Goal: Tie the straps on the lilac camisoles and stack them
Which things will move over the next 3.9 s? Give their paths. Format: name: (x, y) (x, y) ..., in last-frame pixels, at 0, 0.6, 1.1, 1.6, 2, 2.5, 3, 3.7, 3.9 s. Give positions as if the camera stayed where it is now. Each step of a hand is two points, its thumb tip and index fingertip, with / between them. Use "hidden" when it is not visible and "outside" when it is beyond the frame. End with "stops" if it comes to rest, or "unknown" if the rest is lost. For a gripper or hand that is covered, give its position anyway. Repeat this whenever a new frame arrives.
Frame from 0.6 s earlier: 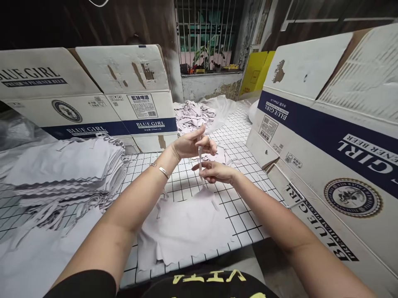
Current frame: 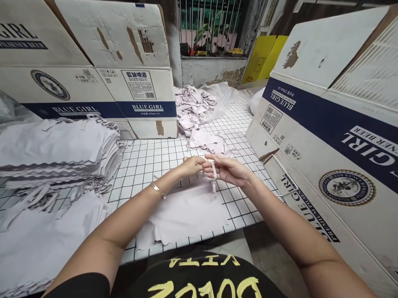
right hand: (214, 161)/(207, 158) (225, 185)/(222, 187) (225, 149)/(227, 156) (214, 171)/(214, 174) (230, 180)/(227, 183) (232, 191)/(233, 196) (232, 199)/(236, 204) (221, 161)/(221, 156) (208, 164)/(210, 163)

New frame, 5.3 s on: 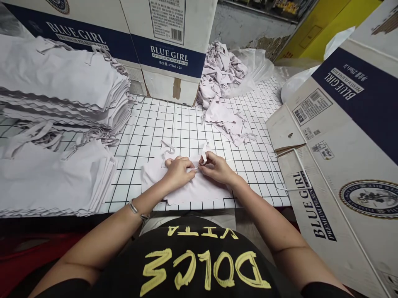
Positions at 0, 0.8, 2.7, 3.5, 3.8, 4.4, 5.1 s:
lilac camisole: (188, 184) (190, 178) (40, 175) stops
lilac camisole: (225, 120) (225, 120) (225, 120) (215, 130) (192, 153) (199, 148) (214, 148)
left hand: (195, 171)/(193, 174) (155, 188)/(149, 193) unknown
right hand: (201, 169)/(203, 165) (231, 180)/(233, 181) (150, 165)/(150, 158) (226, 154)/(222, 154) (217, 155)/(215, 149) (227, 136)/(232, 133) (240, 144)/(243, 147)

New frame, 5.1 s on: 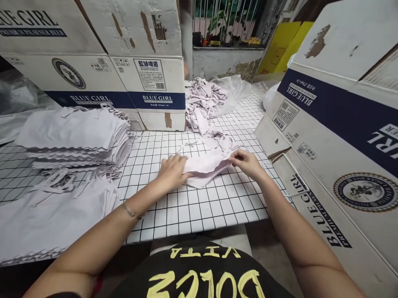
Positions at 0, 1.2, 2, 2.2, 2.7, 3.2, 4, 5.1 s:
lilac camisole: (205, 166) (194, 136) (199, 196) (199, 195) (200, 194) (197, 197) (196, 195) (191, 199)
left hand: (192, 173)/(190, 162) (158, 152)/(164, 155) (177, 159)/(175, 161) (173, 161)/(175, 158) (164, 156)/(164, 160) (178, 150)/(173, 150) (179, 170)/(177, 173) (184, 190)/(180, 186)
right hand: (227, 159)/(232, 161) (237, 138)/(244, 140) (188, 231)/(181, 203) (191, 230)/(183, 204) unknown

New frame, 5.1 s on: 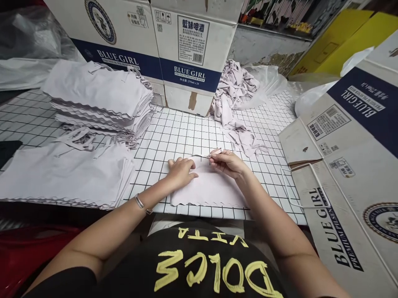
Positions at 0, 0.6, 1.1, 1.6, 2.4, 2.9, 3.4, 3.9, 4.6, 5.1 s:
left hand: (198, 175)/(194, 171) (200, 173)/(196, 175) (200, 172)/(194, 177) (199, 171)/(194, 177) (232, 222)/(241, 198) (235, 157)/(234, 160) (224, 155)/(226, 159) (222, 154)/(221, 159) (216, 176)/(211, 175) (219, 175)/(217, 177)
right hand: (212, 156)/(212, 154) (201, 171)/(204, 168) (193, 169)/(203, 168) (196, 169)/(208, 165) (232, 157)/(233, 157) (241, 158)/(238, 156) (262, 200)/(260, 203) (254, 192)/(257, 194) (248, 150)/(239, 160) (234, 163)/(232, 161)

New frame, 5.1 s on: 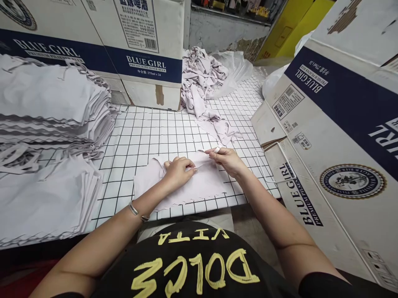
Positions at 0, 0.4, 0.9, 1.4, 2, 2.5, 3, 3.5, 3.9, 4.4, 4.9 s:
lilac camisole: (182, 181) (182, 183) (182, 182) (183, 183) (182, 183) (181, 181) (36, 115) (20, 196) (57, 185) stops
lilac camisole: (216, 128) (216, 128) (216, 128) (216, 128) (216, 128) (216, 128) (216, 128) (216, 128) (216, 128) (221, 138) (220, 143)
left hand: (196, 169)/(195, 171) (197, 169)/(195, 171) (198, 169)/(196, 172) (199, 169)/(195, 173) (159, 168)/(159, 173) (143, 199)/(136, 207) unknown
right hand: (208, 154)/(207, 153) (202, 164)/(200, 163) (203, 165)/(199, 164) (200, 167)/(196, 166) (217, 183)/(226, 183) (215, 184)/(226, 184) (89, 84)/(92, 81) (46, 236)/(50, 232) (183, 131)/(185, 133) (222, 160)/(225, 156) (209, 132)/(216, 132)

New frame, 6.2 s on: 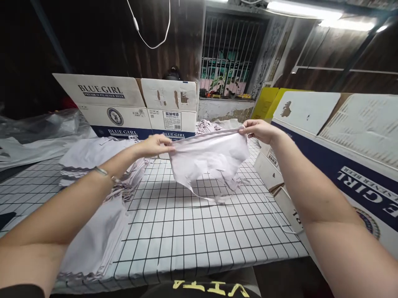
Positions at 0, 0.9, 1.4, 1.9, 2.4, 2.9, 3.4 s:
lilac camisole: (210, 157) (204, 229) (204, 228) (197, 228) (194, 230) (192, 231) (197, 232)
left hand: (176, 152)/(172, 154) (179, 199)/(172, 202) (179, 175)/(175, 170) (187, 175)/(184, 155) (186, 190)/(196, 177) (185, 190)/(192, 169) (179, 224)/(174, 225)
right hand: (238, 133)/(244, 130) (194, 261)/(188, 229) unknown

